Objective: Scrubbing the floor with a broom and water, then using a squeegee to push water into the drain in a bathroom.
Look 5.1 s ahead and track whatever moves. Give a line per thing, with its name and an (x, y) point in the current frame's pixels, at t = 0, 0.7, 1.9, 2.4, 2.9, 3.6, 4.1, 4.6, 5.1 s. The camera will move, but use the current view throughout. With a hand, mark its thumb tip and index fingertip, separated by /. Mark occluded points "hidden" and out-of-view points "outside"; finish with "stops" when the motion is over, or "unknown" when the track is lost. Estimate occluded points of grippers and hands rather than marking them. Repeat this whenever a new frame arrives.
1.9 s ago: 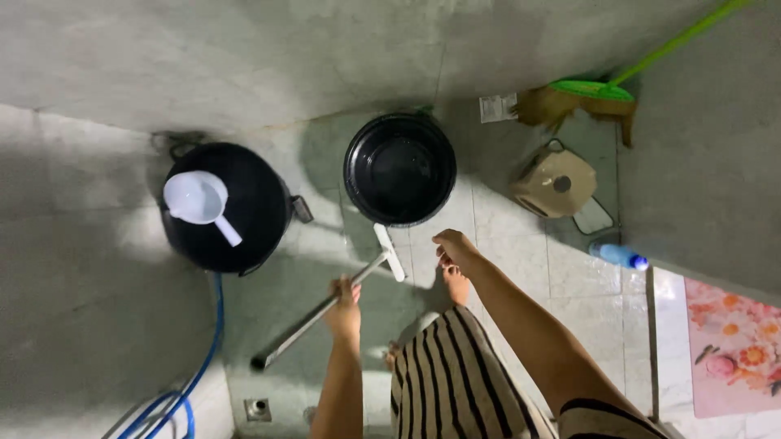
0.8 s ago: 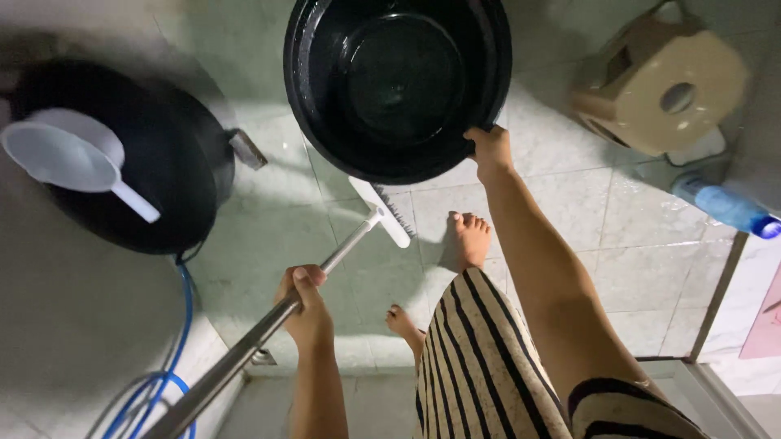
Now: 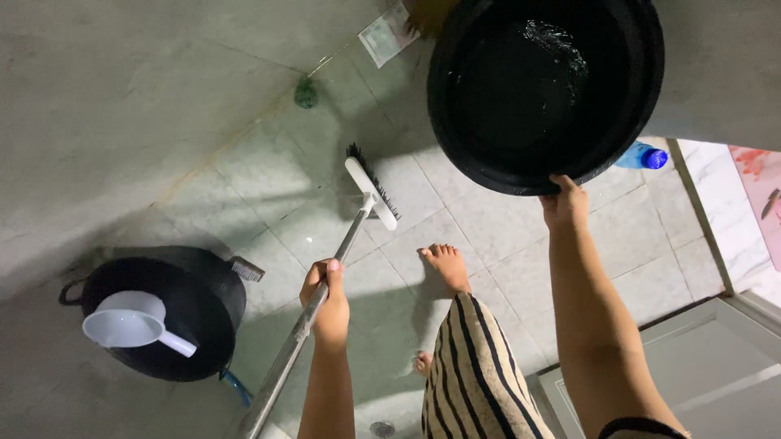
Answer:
white floor brush with metal handle: (333, 268) (370, 302) (349, 380) (386, 310) (325, 389) (245, 377) (253, 385) (235, 367) (281, 388)
left hand: (333, 263)/(340, 270) (382, 285)/(382, 275) outside outside outside outside outside outside outside
right hand: (553, 176)/(555, 173) (423, 290)/(405, 285) (385, 404)/(396, 393) (409, 340)/(422, 338) (365, 415)/(377, 398) (309, 392)/(320, 373) (290, 386)/(293, 355) (298, 384)/(292, 359) (311, 430)/(315, 392)

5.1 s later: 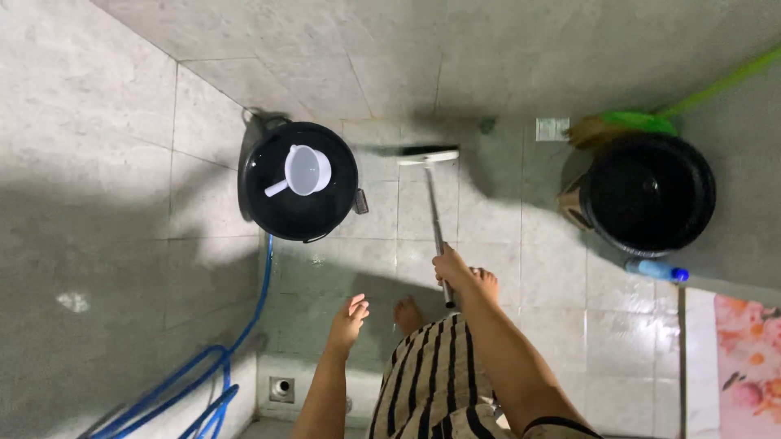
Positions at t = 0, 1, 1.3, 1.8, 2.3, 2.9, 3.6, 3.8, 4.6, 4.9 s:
white floor brush with metal handle: (436, 221) (496, 224) (424, 230) (475, 242) (454, 186) (459, 224) (456, 274) (498, 242) (428, 337) (491, 266)
left hand: (365, 302)/(365, 293) (364, 303)/(366, 297) (367, 302)/(370, 294) (374, 293)/(375, 286) (375, 305)/(377, 297) (408, 324)/(404, 316) (412, 379)/(410, 369) (423, 372)/(420, 360) (409, 399)/(408, 387) (408, 391)/(405, 379)
right hand: (437, 258)/(445, 244) (480, 260)/(488, 249) (432, 267)/(436, 260) (466, 279)/(477, 270) (462, 224)/(467, 212) (500, 238)/(489, 232) (499, 297)/(491, 283) (536, 269)/(542, 264) (464, 356)/(470, 358) (507, 303)/(518, 300)

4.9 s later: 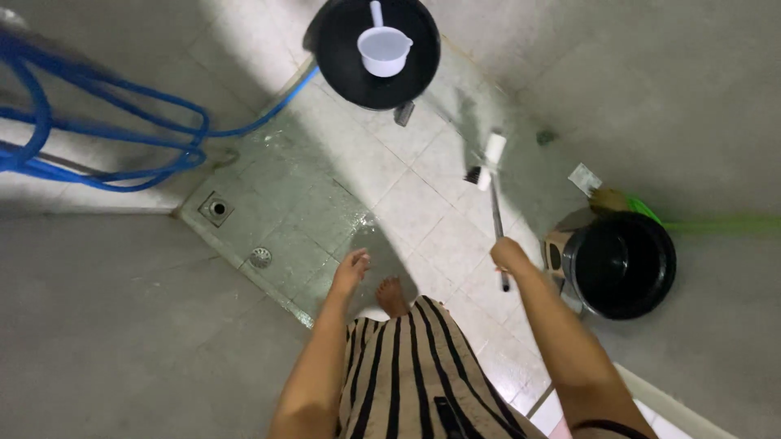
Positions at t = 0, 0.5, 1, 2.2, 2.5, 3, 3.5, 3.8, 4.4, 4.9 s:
white floor brush with metal handle: (497, 217) (367, 232) (389, 145) (236, 226) (273, 170) (225, 209) (328, 279) (219, 208) (315, 248) (260, 204)
left hand: (367, 254)/(366, 248) (325, 290)/(325, 282) (321, 267)/(321, 262) (299, 310)/(300, 309) (278, 297)/(278, 293) (307, 300)/(302, 300) (368, 267)/(365, 269) (378, 275)/(375, 275) (362, 269)/(359, 271) (348, 290)/(344, 291)
right hand: (486, 252)/(495, 257) (382, 271)/(394, 265) (405, 188)/(410, 184) (290, 198)/(293, 198) (316, 179)/(317, 177) (268, 192)/(275, 190) (334, 243)/(332, 236) (250, 197)/(249, 188) (315, 205)/(314, 199) (280, 173)/(278, 170)

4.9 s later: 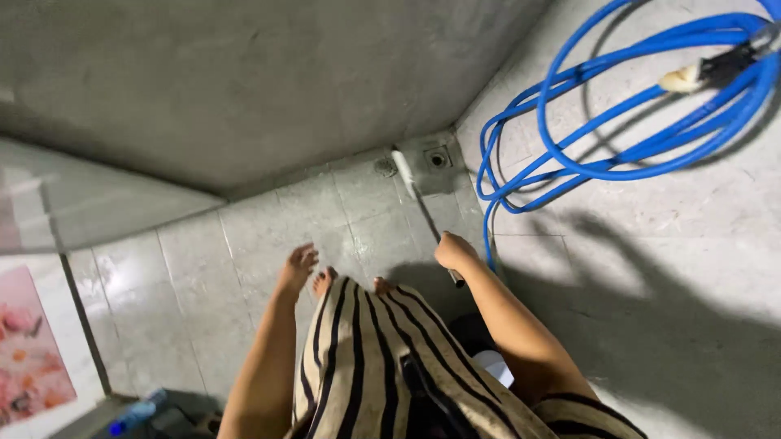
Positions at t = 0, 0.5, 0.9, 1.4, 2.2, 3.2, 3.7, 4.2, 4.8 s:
white floor brush with metal handle: (426, 216) (261, 264) (341, 212) (255, 301) (246, 368) (197, 408) (161, 377) (86, 405) (230, 322)
left hand: (314, 249)/(315, 242) (262, 271)/(262, 266) (225, 305)/(230, 300) (232, 340)/(233, 334) outside outside outside outside (82, 436)/(98, 422)
right hand: (441, 248)/(444, 245) (310, 282)/(311, 272) (361, 231)/(369, 233) (309, 295)/(312, 285) (288, 358)/(289, 351) (226, 417)/(227, 400) (192, 377)/(196, 374) (118, 416)/(122, 396) (229, 352)/(243, 341)

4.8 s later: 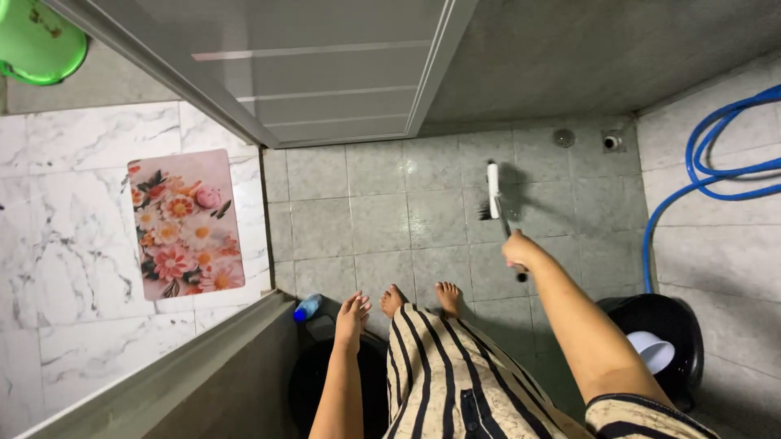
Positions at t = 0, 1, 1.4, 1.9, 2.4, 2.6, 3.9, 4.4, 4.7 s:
white floor brush with metal handle: (504, 223) (549, 188) (488, 200) (616, 208) (593, 171) (611, 180) (659, 155) (674, 190) (679, 155)
left hand: (357, 295)/(360, 289) (408, 271)/(408, 267) (457, 234)/(455, 231) (491, 210)/(489, 209) (515, 158)/(513, 159) (524, 139)/(520, 142) (568, 151)/(561, 153) (585, 151)/(577, 152) (570, 161)/(562, 162)
right hand: (503, 250)/(508, 245) (545, 212)/(547, 216) (509, 234)/(505, 227) (612, 234)/(610, 240) (614, 203)/(607, 199) (626, 204)/(625, 205) (660, 190)/(660, 177) (677, 208)/(671, 209) (663, 189)/(670, 180)

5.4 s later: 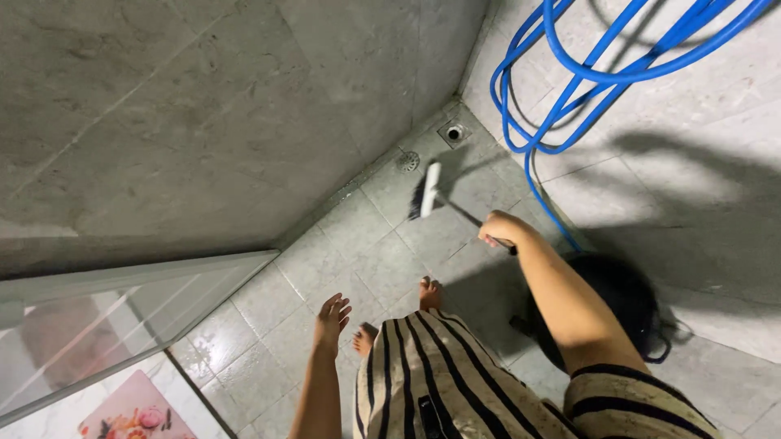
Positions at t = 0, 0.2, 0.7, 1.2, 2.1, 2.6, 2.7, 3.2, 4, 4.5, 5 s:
white floor brush with metal handle: (459, 211) (447, 212) (340, 277) (359, 241) (427, 243) (482, 218) (473, 205) (414, 191) (424, 203) (438, 226) (429, 199)
left hand: (338, 298)/(342, 292) (338, 293)/(342, 286) (276, 286)/(284, 279) (268, 289)/(276, 284) (349, 303)/(351, 297) (390, 271)/(392, 262) (381, 269)/(383, 261) (437, 212)/(441, 225) (417, 198)/(412, 197) (423, 227)/(417, 230) (423, 188)/(420, 187)
right hand: (476, 239)/(480, 240) (445, 244)/(450, 238) (368, 295)/(369, 290) (370, 286)/(376, 272) (440, 286)/(444, 271) (483, 240)/(487, 241) (475, 234)/(481, 228) (433, 220)/(430, 230) (396, 314)/(394, 318) (401, 290)/(404, 294) (389, 313)/(390, 316)

